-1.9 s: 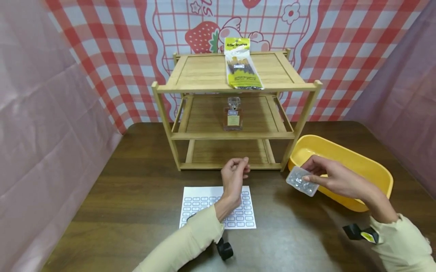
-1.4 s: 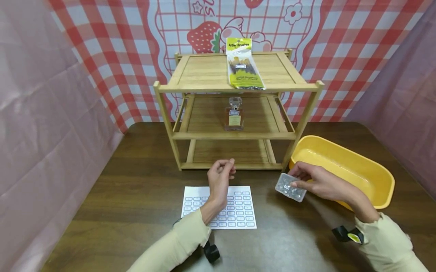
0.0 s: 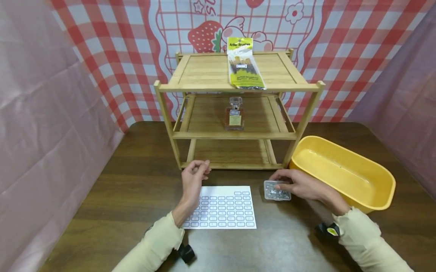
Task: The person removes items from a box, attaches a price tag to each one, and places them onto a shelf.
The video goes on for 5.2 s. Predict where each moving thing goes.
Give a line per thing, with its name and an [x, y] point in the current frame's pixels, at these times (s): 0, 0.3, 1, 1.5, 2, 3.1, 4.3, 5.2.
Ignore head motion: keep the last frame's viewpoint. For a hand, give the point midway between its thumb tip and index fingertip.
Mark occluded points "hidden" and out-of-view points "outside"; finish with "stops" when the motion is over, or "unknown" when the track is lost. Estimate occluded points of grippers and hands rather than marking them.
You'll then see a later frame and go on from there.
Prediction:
small blue-bordered price sticker: [238, 193] [238, 193] [238, 193] [238, 193] [238, 193] [238, 193] [238, 196] [239, 185]
left hand: [212, 163] [211, 164] [213, 168] [208, 173] [201, 179] [192, 189] [191, 187] [193, 180]
right hand: [275, 185] [275, 183] [273, 181] [262, 182] [254, 188] [251, 190] [250, 192] [251, 180]

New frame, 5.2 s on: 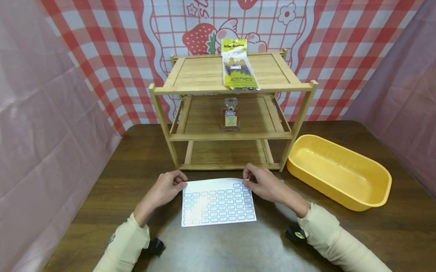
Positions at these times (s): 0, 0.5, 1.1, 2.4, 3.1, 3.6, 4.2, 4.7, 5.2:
white sheet of price labels: [218, 202] [217, 197] [218, 192] [218, 188] [219, 186] stops
small blue-bordered price sticker: [237, 185] [237, 183] [239, 179] [236, 176] [234, 172] stops
left hand: [191, 182] [190, 176] [189, 173] [215, 164] [239, 168] stops
right hand: [248, 180] [249, 179] [251, 175] [249, 172] [246, 169] [248, 168] [242, 172] stops

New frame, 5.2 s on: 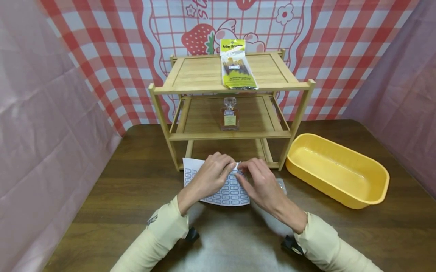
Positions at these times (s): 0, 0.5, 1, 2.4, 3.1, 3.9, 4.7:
white sheet of price labels: [217, 183] [217, 185] [217, 187] [216, 191] [215, 191] [215, 198] [213, 205]
small blue-bordered price sticker: [236, 171] [235, 172] [236, 173] [240, 174] [243, 172] [242, 183] [236, 193]
left hand: [239, 166] [240, 167] [240, 168] [241, 170] [239, 171] [208, 177] [208, 185]
right hand: [242, 172] [242, 173] [243, 174] [248, 174] [252, 171] [250, 182] [244, 191]

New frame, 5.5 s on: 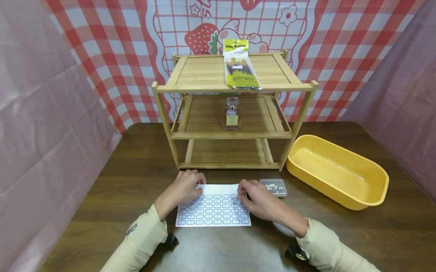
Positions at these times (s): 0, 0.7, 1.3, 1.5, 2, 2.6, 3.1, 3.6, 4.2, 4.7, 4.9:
small blue-bordered price sticker: [235, 196] [237, 189] [238, 186] [240, 186] [247, 185] [256, 185] [262, 185] [266, 185] stops
left hand: [207, 187] [217, 182] [239, 183] [241, 185] [248, 183] [257, 183] [263, 183] [266, 184] stops
right hand: [243, 197] [244, 188] [247, 184] [248, 184] [256, 183] [265, 183] [271, 183] [275, 184] [278, 184] [278, 185] unknown

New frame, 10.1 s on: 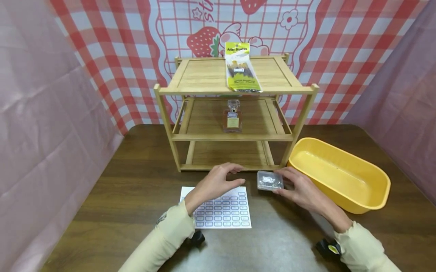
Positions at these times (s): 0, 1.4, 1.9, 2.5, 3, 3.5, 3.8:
small clear plastic box of metal pins: [270, 181] [259, 172] [256, 170] [254, 167] [253, 165] [251, 163] [249, 161]
small blue-bordered price sticker: [268, 179] [256, 169] [254, 167] [252, 165] [250, 163] [249, 161] [246, 159]
left hand: [247, 174] [196, 149] [180, 142] [171, 136] [173, 133] stops
right hand: [277, 180] [267, 171] [264, 169] [262, 166] [260, 165] [259, 163] [257, 161]

